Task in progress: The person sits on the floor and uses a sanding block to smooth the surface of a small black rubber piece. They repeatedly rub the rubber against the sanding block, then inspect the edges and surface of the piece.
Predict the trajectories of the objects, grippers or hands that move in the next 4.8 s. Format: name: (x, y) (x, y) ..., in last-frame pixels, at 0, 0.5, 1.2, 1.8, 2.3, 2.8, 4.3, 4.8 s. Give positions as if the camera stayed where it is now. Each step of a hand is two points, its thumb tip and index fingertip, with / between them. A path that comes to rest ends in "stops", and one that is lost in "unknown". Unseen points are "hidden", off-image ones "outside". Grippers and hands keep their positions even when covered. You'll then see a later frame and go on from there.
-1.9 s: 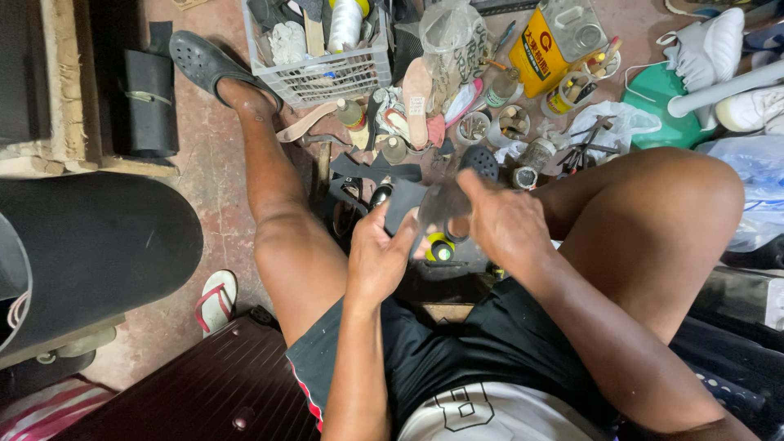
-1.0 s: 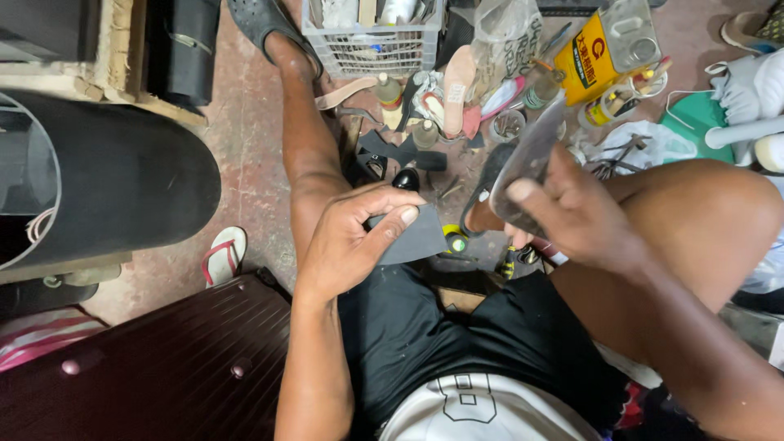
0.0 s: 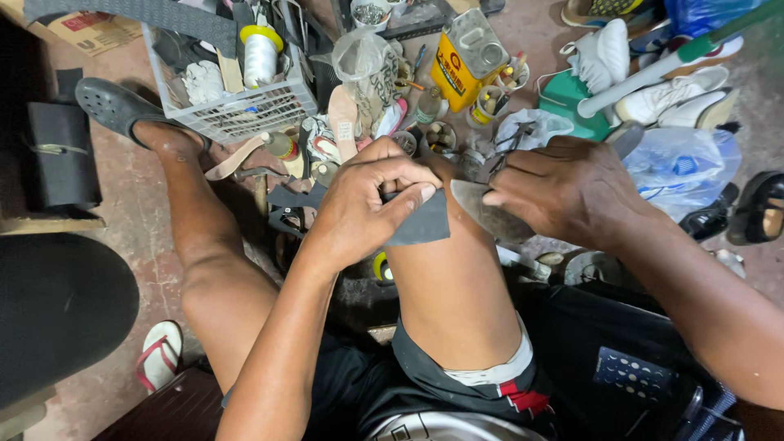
curved-blade knife with dark handle: (527, 200) (527, 187) (520, 198) (513, 200) (513, 202) (518, 190) (508, 192) (512, 195)
left hand: (423, 196)/(431, 183) (428, 192)/(429, 162) (426, 190)/(423, 170) (425, 193)/(424, 171) (430, 192)/(426, 173) (428, 189)/(423, 174) (425, 192)/(417, 175) (423, 192)/(417, 177)
right hand: (493, 201)/(516, 192) (479, 197)/(517, 191) (478, 204)/(510, 201) (474, 208)/(507, 200) (476, 209)/(514, 204) (473, 194)/(515, 195) (460, 191)/(496, 194) (462, 199)/(499, 199)

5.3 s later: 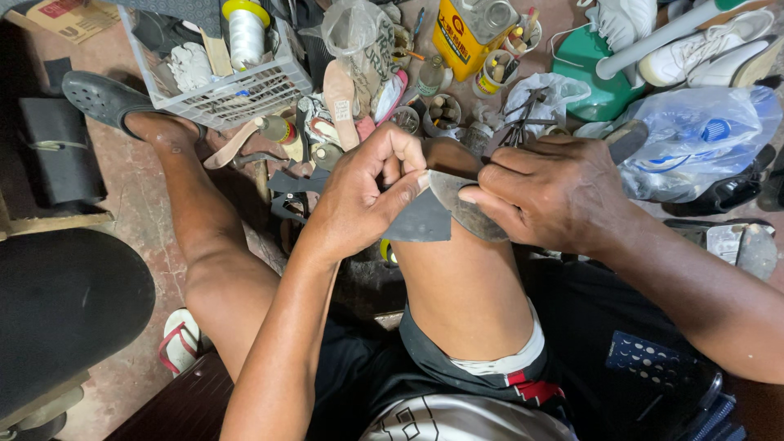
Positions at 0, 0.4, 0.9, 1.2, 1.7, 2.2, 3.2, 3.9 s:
curved-blade knife with dark handle: (517, 187) (519, 190) (521, 193) (524, 196) (526, 198) (529, 197) (535, 201) (539, 220)
left hand: (421, 183)/(413, 168) (426, 181)/(411, 169) (429, 179)/(409, 172) (428, 180)/(408, 173) (427, 181)/(411, 171) (429, 180)/(414, 171) (429, 179)/(411, 171) (452, 202)/(450, 180)
right hand: (466, 196)/(503, 193) (470, 202)/(501, 195) (471, 205)/(508, 201) (476, 210)/(513, 206) (476, 212)/(516, 206) (476, 210)/(513, 207) (481, 217)/(519, 212) (485, 233)/(523, 227)

